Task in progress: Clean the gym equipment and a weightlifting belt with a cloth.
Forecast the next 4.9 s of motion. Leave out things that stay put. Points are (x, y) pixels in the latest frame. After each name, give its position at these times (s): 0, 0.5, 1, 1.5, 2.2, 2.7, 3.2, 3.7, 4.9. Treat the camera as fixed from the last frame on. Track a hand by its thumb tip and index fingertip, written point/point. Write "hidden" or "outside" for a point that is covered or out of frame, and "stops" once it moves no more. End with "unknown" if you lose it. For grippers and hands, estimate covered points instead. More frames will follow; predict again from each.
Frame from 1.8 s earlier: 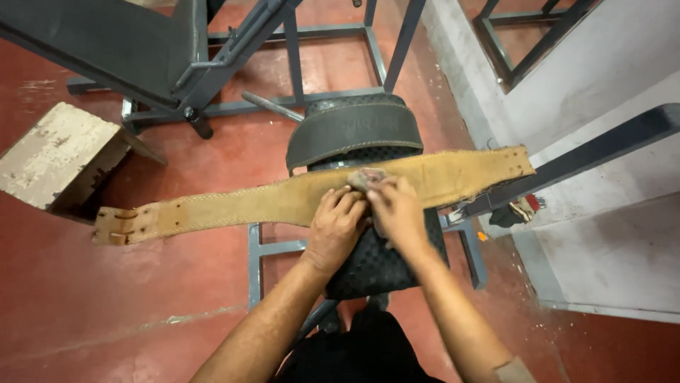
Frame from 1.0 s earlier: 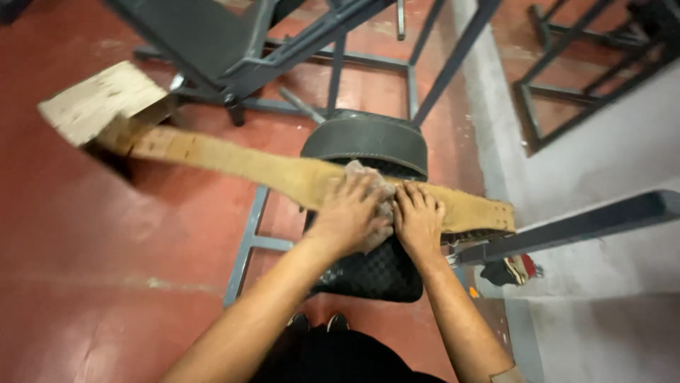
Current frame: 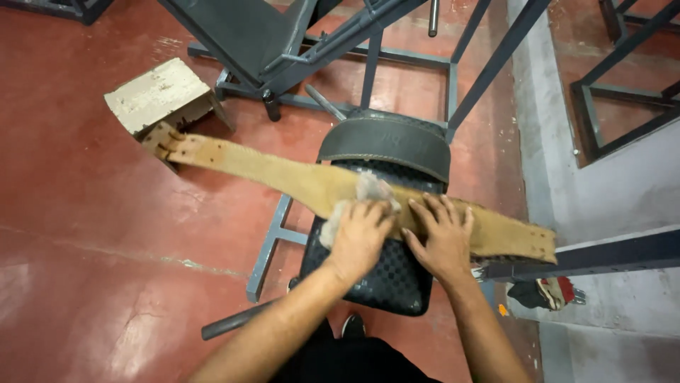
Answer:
grey-brown cleaning cloth: (363, 197) (322, 152) (295, 155) (355, 186) (350, 191) (347, 177) (344, 176) (361, 167) (370, 177)
black weightlifting belt with tan lining: (391, 206) (394, 205) (400, 209) (456, 228) (480, 237) (483, 237) (484, 238) (454, 238) (415, 219)
left hand: (374, 226)/(386, 208) (339, 174)/(339, 159) (310, 165)/(310, 149) (377, 205)/(380, 183) (366, 220)/(378, 201) (356, 200)/(364, 185) (356, 203)/(365, 188) (375, 200)/(384, 170) (369, 189)/(373, 170)
right hand: (403, 229)/(411, 199) (380, 232)/(394, 191) (381, 233)/(394, 193) (378, 233)/(389, 186) (380, 242)/(390, 195) (382, 240)/(393, 193) (380, 242)/(392, 196) (377, 226)/(384, 196) (368, 204)/(369, 190)

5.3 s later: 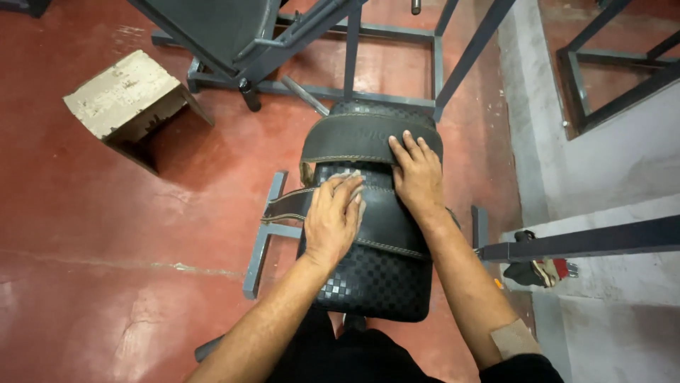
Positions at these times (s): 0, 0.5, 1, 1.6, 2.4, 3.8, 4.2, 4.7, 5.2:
grey-brown cleaning cloth: (354, 176) (356, 183) (380, 165) (368, 155) (400, 154) (393, 128) (372, 125) (359, 122) (423, 127)
dark grey embossed weightlifting belt: (372, 139) (368, 156) (372, 167) (374, 176) stops
left hand: (358, 198)/(359, 179) (357, 202)/(359, 182) (377, 162)/(376, 133) (354, 168)/(346, 144) (374, 176)/(362, 157) (397, 190)/(374, 154) (405, 198)/(375, 152) stops
right hand: (397, 168)/(392, 138) (399, 176)/(395, 153) (386, 199)/(385, 173) (360, 193)/(361, 157) (389, 175)/(392, 156) (388, 140)/(392, 127) (369, 131)/(368, 112) (364, 140)/(355, 126) (429, 133)/(431, 131)

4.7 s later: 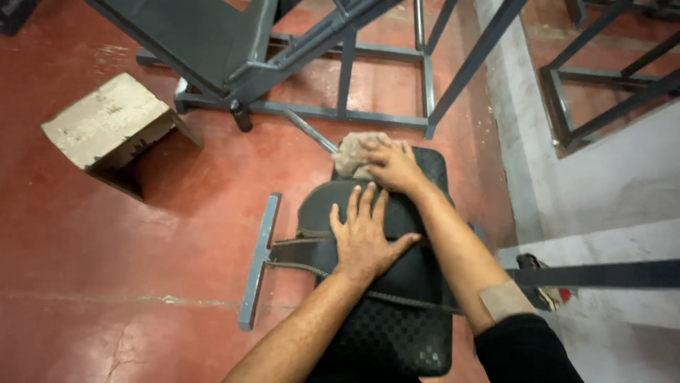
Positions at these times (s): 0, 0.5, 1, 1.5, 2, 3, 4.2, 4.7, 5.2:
grey-brown cleaning cloth: (361, 155) (426, 157) (425, 200) (439, 217) (434, 224) (431, 273) outside outside outside
left hand: (417, 240)/(381, 188) (415, 237)/(381, 192) (412, 236)/(381, 192) (411, 244)/(379, 194) (408, 245)/(384, 196) (399, 259)/(399, 226) outside outside outside
right hand: (367, 173)/(357, 159) (433, 164)/(433, 160) (427, 216)/(426, 201) (446, 225)/(449, 210) (440, 243)/(440, 221) (434, 298)/(434, 273) outside outside outside

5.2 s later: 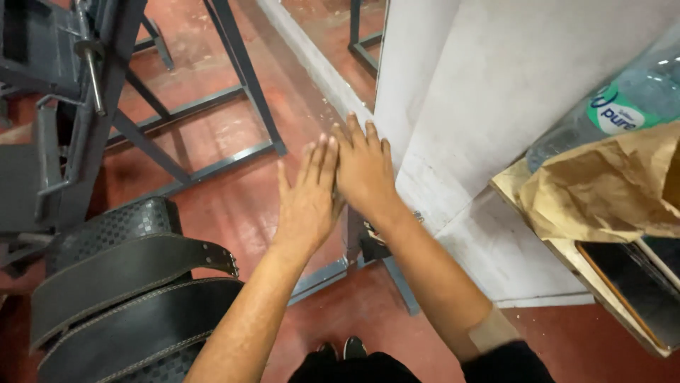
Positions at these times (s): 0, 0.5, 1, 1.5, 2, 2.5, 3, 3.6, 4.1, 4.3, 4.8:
grey-brown cleaning cloth: (350, 155) (344, 167) (354, 155) (369, 213) (370, 192) (368, 171) (373, 226) (362, 171) (356, 152) (362, 214) (307, 145)
left hand: (342, 194)/(330, 138) (367, 180)/(339, 135) (365, 152)/(350, 123) (387, 130)/(379, 136) (376, 131)/(372, 129) (369, 163)/(340, 144) (360, 195)/(333, 173) (359, 201)/(334, 178) (355, 202)/(329, 179) (355, 202)/(333, 184) (306, 202)/(299, 181)
right hand: (337, 151)/(338, 125) (336, 164)/(343, 133) (348, 168)/(351, 146) (380, 195)/(376, 187) (374, 182)/(367, 159) (357, 186)/(357, 172) (351, 188)/(340, 193) (374, 172)/(355, 168) (375, 173)/(356, 177) (366, 190)/(350, 202) (322, 182)/(315, 152)

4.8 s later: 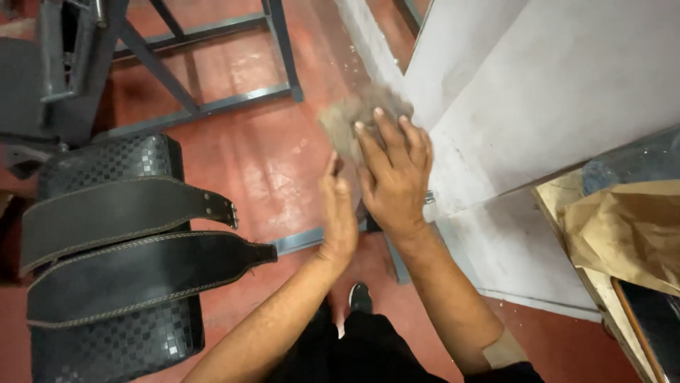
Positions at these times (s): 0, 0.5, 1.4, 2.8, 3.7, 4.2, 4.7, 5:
grey-brown cleaning cloth: (361, 122) (383, 153) (374, 181) (376, 163) (369, 203) (360, 225) (354, 230) (365, 238)
left hand: (346, 186)/(336, 157) (361, 172)/(351, 137) (360, 176)/(356, 173) (372, 184)/(368, 174) (362, 184)/(376, 184) (346, 202)/(364, 199) (350, 218)/(363, 220) (341, 212)/(316, 216)
right hand: (369, 168)/(369, 132) (390, 179)/(398, 140) (440, 161)/(407, 147) (426, 160)/(397, 148) (409, 171)/(389, 170) (379, 215)/(362, 213) (366, 224)/(354, 222) (376, 229)/(364, 226)

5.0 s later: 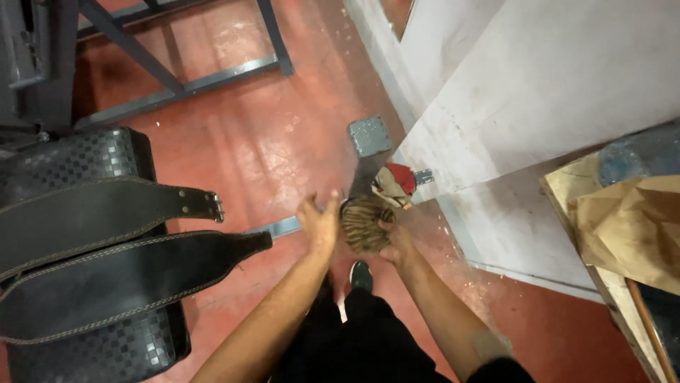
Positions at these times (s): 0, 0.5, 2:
grey-brown cleaning cloth: (365, 222) (370, 195) (372, 137)
left hand: (338, 198)/(312, 201) (335, 163)/(348, 163) (346, 159)/(351, 134)
right hand: (376, 213)/(364, 210) (385, 169)/(376, 167) (362, 174)/(397, 136)

